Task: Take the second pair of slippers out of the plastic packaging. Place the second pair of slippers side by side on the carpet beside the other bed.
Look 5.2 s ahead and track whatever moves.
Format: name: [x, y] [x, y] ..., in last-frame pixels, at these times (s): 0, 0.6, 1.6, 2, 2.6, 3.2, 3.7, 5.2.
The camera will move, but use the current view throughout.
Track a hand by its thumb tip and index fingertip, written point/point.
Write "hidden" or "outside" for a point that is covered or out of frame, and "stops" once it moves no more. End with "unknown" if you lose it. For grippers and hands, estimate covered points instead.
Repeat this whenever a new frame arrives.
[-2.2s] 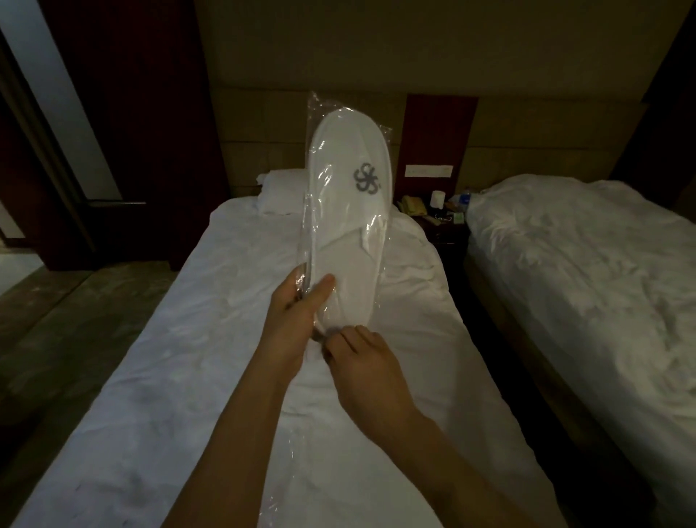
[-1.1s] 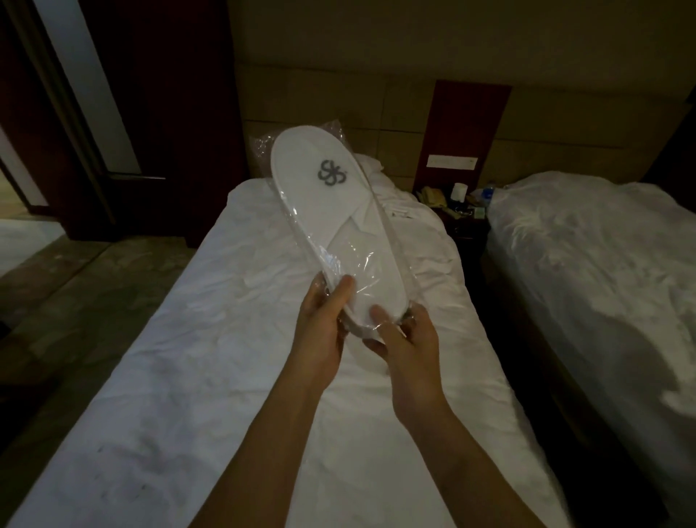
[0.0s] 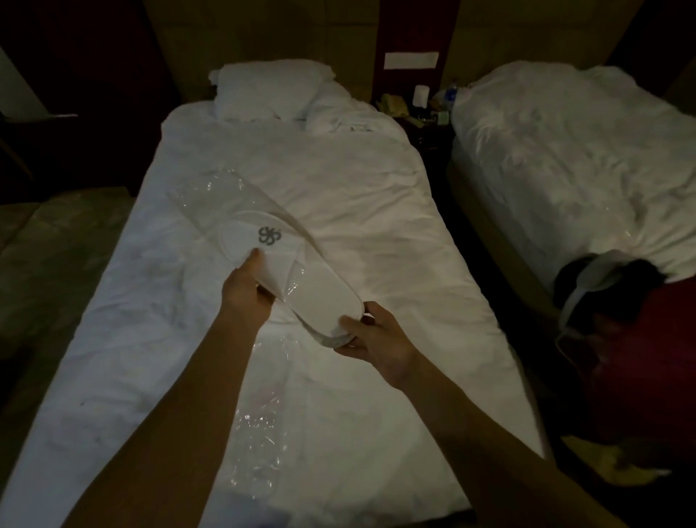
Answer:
white slipper with gray logo: [294, 274] [297, 329] [309, 351] [304, 353] [304, 327] [334, 318] [401, 317] [451, 319]
white slipper with gray logo: hidden hidden [310, 374] [301, 375] [286, 334] [288, 316] [327, 324] [396, 299]
clear plastic slipper bag: [246, 231] [188, 238] [269, 383] [279, 379] stops
left hand: [264, 251]/[265, 257] [226, 281]/[227, 282] [256, 393]/[236, 387] [264, 355]/[278, 364] [284, 331]/[320, 334] [294, 312]/[287, 315] [341, 330]/[296, 318] [434, 339]/[402, 308]
right hand: [340, 320]/[342, 314] [356, 373]/[355, 363] [349, 410]/[347, 399] [332, 406]/[331, 398] [320, 376]/[326, 385] [322, 378]/[357, 350] [387, 390]/[427, 350] [440, 399]/[471, 355]

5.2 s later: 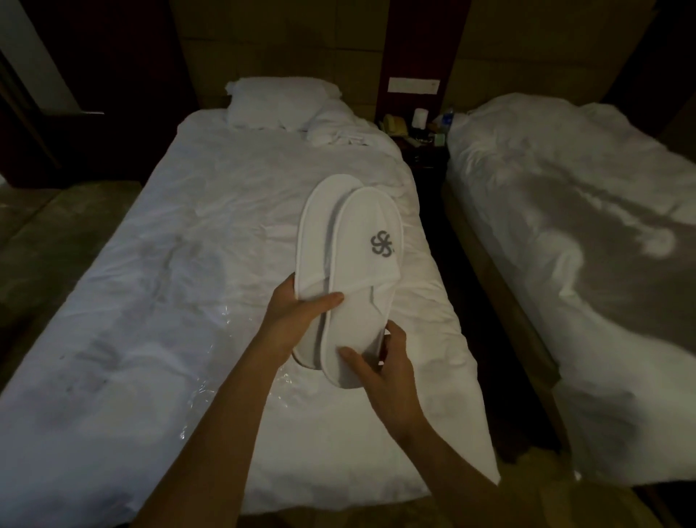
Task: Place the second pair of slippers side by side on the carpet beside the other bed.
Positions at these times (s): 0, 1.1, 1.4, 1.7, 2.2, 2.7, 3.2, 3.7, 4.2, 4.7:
white slipper with gray logo: [362, 283] [360, 297] [392, 298] [418, 309] [493, 338] [521, 383] [539, 392] [557, 394] [522, 413] [484, 439]
white slipper with gray logo: [316, 261] [382, 257] [435, 287] [461, 311] [546, 334] [574, 384] [599, 396] [596, 395] [551, 414] [507, 441]
left hand: [343, 297]/[326, 273] [344, 286]/[277, 279] [411, 327]/[402, 315] [427, 338]/[420, 325] [504, 367]/[482, 345] [528, 416]/[511, 387] [548, 426]/[523, 395] [569, 422]/[554, 403] [530, 433]/[509, 412] [490, 455]/[473, 439]
right hand: [342, 347]/[376, 316] [427, 298]/[433, 282] [432, 338]/[444, 319] [475, 342]/[472, 340] [566, 363]/[554, 359] [600, 413]/[588, 405] [627, 425]/[615, 414] [626, 415]/[613, 409] [569, 431]/[562, 420] [520, 456]/[515, 447]

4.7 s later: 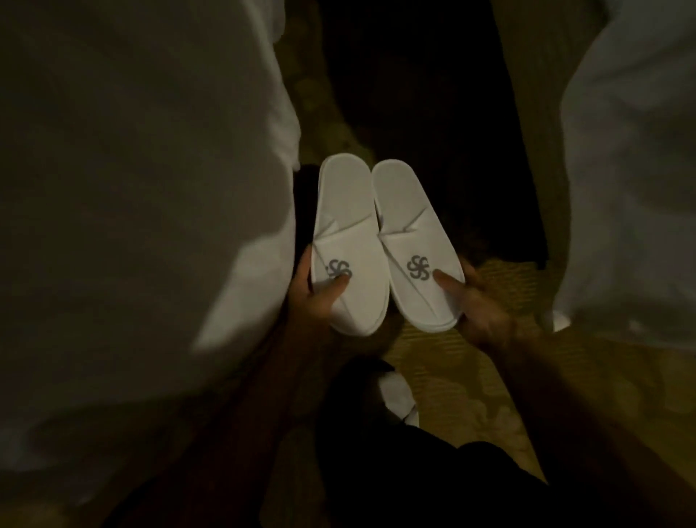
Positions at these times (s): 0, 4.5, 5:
white slipper with gray logo: [414, 245] [333, 239] [334, 239]
right hand: [433, 275]/[434, 256] [316, 271]/[329, 231] [309, 259]/[315, 220]

